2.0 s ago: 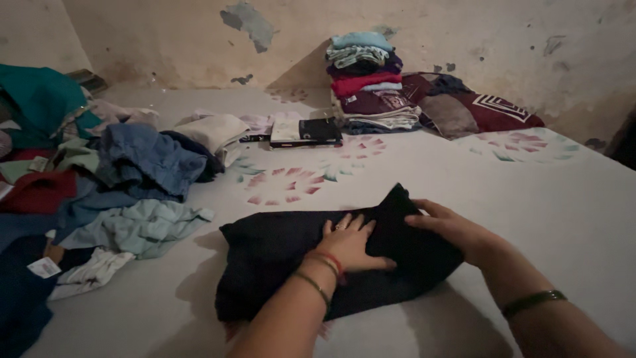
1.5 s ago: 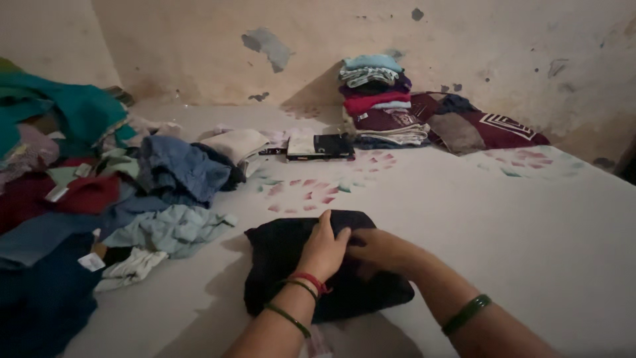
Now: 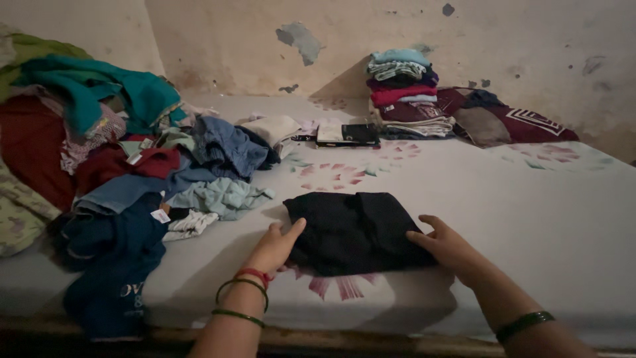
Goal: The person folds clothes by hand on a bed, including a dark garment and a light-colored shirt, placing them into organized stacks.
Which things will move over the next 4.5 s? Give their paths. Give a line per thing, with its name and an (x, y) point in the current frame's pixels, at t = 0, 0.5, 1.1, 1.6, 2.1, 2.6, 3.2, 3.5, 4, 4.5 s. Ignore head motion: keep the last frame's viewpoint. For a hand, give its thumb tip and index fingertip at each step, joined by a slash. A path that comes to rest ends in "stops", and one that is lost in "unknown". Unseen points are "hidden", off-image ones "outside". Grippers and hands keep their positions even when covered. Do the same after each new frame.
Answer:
black garment: (355, 234) (352, 234) (351, 199) (355, 131) (345, 118) (345, 129) stops
crumpled pale blue garment: (223, 197) (223, 197) (223, 197) (223, 197) (223, 197) (223, 197) (223, 197) (223, 197) (223, 197) (235, 189)
left hand: (301, 223)/(288, 240) (302, 235)/(298, 212) (306, 204)/(305, 181) (321, 139)/(321, 121) (319, 122)/(317, 107) (322, 139)/(313, 131) (339, 187)/(329, 173) (332, 219)/(327, 196) (222, 219)/(218, 192) (209, 216)/(191, 183)
right hand: (410, 234)/(421, 221) (410, 242)/(402, 229) (400, 209)/(401, 193) (391, 141)/(393, 129) (372, 125)/(375, 113) (376, 137)/(385, 133) (369, 190)/(379, 172) (367, 210)/(370, 192) (276, 217)/(276, 206) (263, 180)/(263, 182)

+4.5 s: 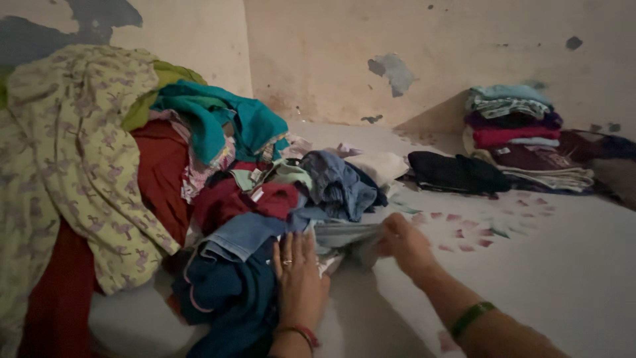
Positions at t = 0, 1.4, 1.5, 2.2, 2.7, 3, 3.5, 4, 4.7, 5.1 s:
mint green T-shirt: (283, 175) (293, 179) (288, 174) (480, 225) (588, 341) (567, 346) (478, 312) (421, 294) (510, 312) (577, 310)
crumpled pale blue garment: (348, 240) (367, 289) (367, 289) (367, 289) (367, 289) (367, 289) (355, 281) (338, 255) (366, 273) (366, 273)
left hand: (324, 273)/(307, 231) (314, 245)/(289, 215) (316, 247)/(291, 217) (384, 257)/(380, 212) (549, 321)/(516, 279) (532, 357)/(504, 320) (428, 301)/(431, 292) (352, 277)/(351, 265) (589, 254)/(585, 228) (601, 263)/(595, 251)
right hand: (381, 233)/(379, 234) (317, 190)/(316, 178) (317, 179)/(321, 176) (579, 105)/(559, 111) outside outside (494, 307)/(499, 291) (462, 305)/(461, 290) (600, 263)/(590, 254) outside

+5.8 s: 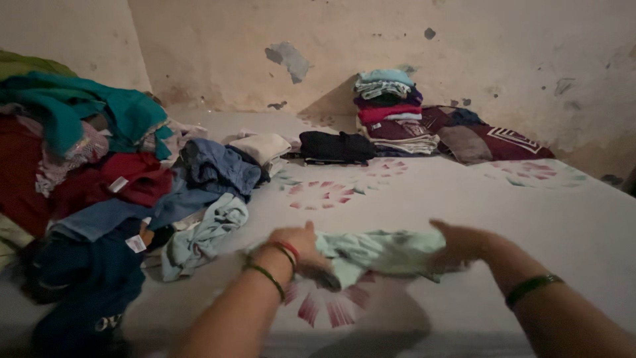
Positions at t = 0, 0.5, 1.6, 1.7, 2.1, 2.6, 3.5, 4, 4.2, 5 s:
mint green T-shirt: (368, 254) (357, 235) (361, 210) (365, 221) (376, 245) (379, 253) (371, 247) stops
left hand: (329, 272)/(306, 233) (311, 230)/(312, 218) (303, 229)/(311, 223) (301, 244)/(311, 241) (338, 266)/(327, 254) (361, 219)/(359, 217) (350, 200)/(356, 196) (352, 208)/(353, 206) (350, 203)/(350, 202) (332, 201)/(332, 195)
right hand: (430, 266)/(431, 223) (424, 242)/(426, 239) (446, 229)/(439, 225) (460, 237)/(448, 234) (491, 259)/(467, 232) (425, 211)/(419, 208) (393, 205)/(394, 209) (402, 233)/(415, 236) (410, 206)/(417, 212) (426, 206)/(424, 199)

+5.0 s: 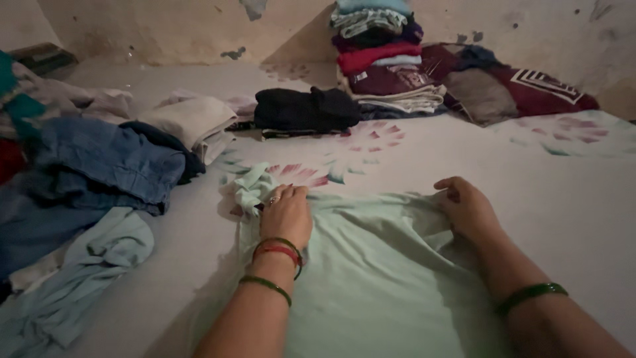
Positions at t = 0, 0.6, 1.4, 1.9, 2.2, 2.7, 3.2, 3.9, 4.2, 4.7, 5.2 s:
mint green T-shirt: (363, 278) (357, 255) (375, 254) (359, 270) (367, 276) (360, 251) (379, 258) (396, 255) (394, 249) (395, 268) (407, 268)
left hand: (302, 202)/(303, 191) (283, 201)/(288, 185) (377, 215)/(372, 203) outside/(528, 343) (533, 343)/(538, 337) (549, 325)/(526, 299) (570, 329)/(539, 300) (610, 332)/(586, 320) (619, 334)/(592, 326) outside (224, 275)/(206, 253)
right hand: (442, 200)/(439, 188) (436, 204)/(437, 200) (472, 201)/(469, 194) (496, 285)/(520, 275) (518, 290)/(517, 278) (458, 200)/(461, 187) (453, 183)/(439, 174) (472, 190)/(464, 166) (463, 191)/(456, 171) (487, 255)/(463, 234) (387, 295)/(384, 259)

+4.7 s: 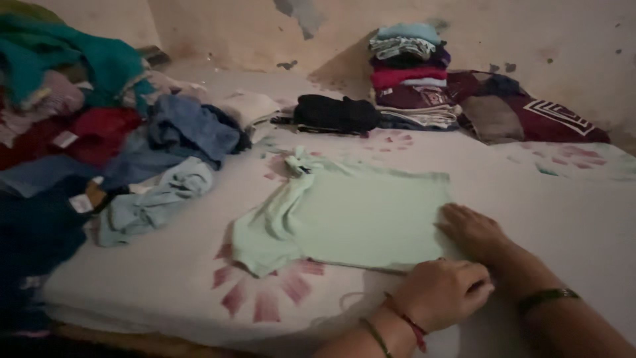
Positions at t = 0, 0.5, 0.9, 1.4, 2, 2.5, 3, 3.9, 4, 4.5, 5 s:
left hand: (488, 285)/(479, 283) (249, 205)/(240, 190) (242, 218)/(235, 205) (229, 211)/(221, 204) (242, 208)/(226, 197) (233, 195)/(228, 190) (292, 164)/(285, 155) (267, 159)/(264, 154) (268, 159)/(268, 154) (274, 165)/(281, 155) (274, 163)/(281, 154)
right hand: (449, 239)/(434, 222) (358, 246)/(362, 224) (355, 249)/(355, 230) (357, 243)/(363, 224) (361, 248)/(363, 227) (364, 206)/(368, 207) (342, 156)/(342, 155) (339, 150)/(341, 150) (339, 150)/(342, 156) (340, 149)/(343, 143) (324, 153)/(334, 148)

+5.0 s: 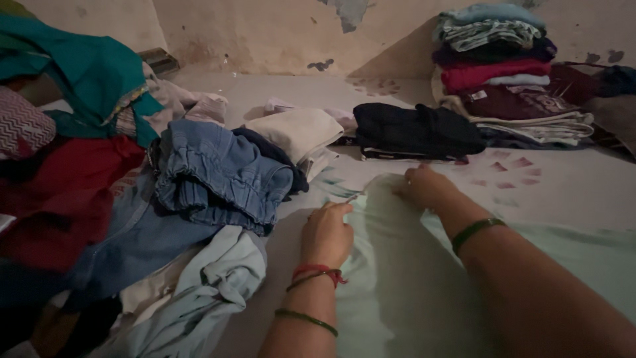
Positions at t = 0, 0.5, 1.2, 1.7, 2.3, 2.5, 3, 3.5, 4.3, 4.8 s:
mint green T-shirt: (462, 293) (470, 297) (469, 309) (473, 317) (487, 313) outside outside (536, 357) outside outside
left hand: (342, 224)/(349, 207) (361, 210)/(366, 186) (417, 258)/(394, 217) (419, 260)/(392, 222) outside/(430, 354) outside/(348, 352) outside outside outside outside
right hand: (401, 193)/(412, 184) (412, 191)/(410, 166) (600, 290)/(591, 254) outside outside outside outside outside outside outside

